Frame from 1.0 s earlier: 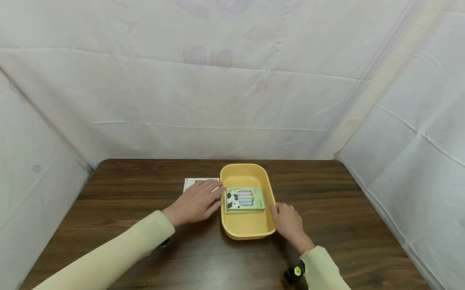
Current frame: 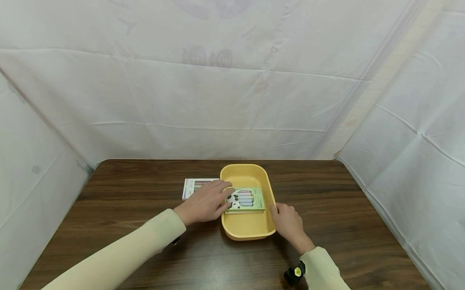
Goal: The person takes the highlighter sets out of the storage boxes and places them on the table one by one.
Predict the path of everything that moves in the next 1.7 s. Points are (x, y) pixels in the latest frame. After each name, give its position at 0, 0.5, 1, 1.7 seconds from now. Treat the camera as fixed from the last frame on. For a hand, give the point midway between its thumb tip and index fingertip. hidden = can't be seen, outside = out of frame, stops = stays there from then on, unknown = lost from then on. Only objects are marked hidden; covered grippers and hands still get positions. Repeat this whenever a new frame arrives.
left hand: (226, 198) (230, 199) (233, 199) (237, 199)

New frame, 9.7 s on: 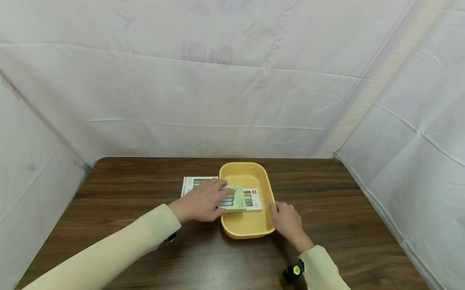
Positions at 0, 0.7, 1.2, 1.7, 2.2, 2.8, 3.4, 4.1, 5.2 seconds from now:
green cow-print highlighter box: (227, 197) (220, 198) (215, 198) (208, 199) (201, 200) (198, 207) (198, 212) stops
left hand: (225, 202) (220, 203) (214, 204) (207, 204) (200, 205) (197, 212) (198, 216) (199, 218) (197, 221)

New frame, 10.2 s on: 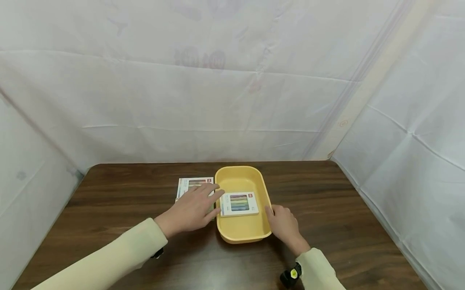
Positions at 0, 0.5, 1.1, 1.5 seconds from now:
left hand: (217, 202) (224, 204) (228, 205) (230, 205)

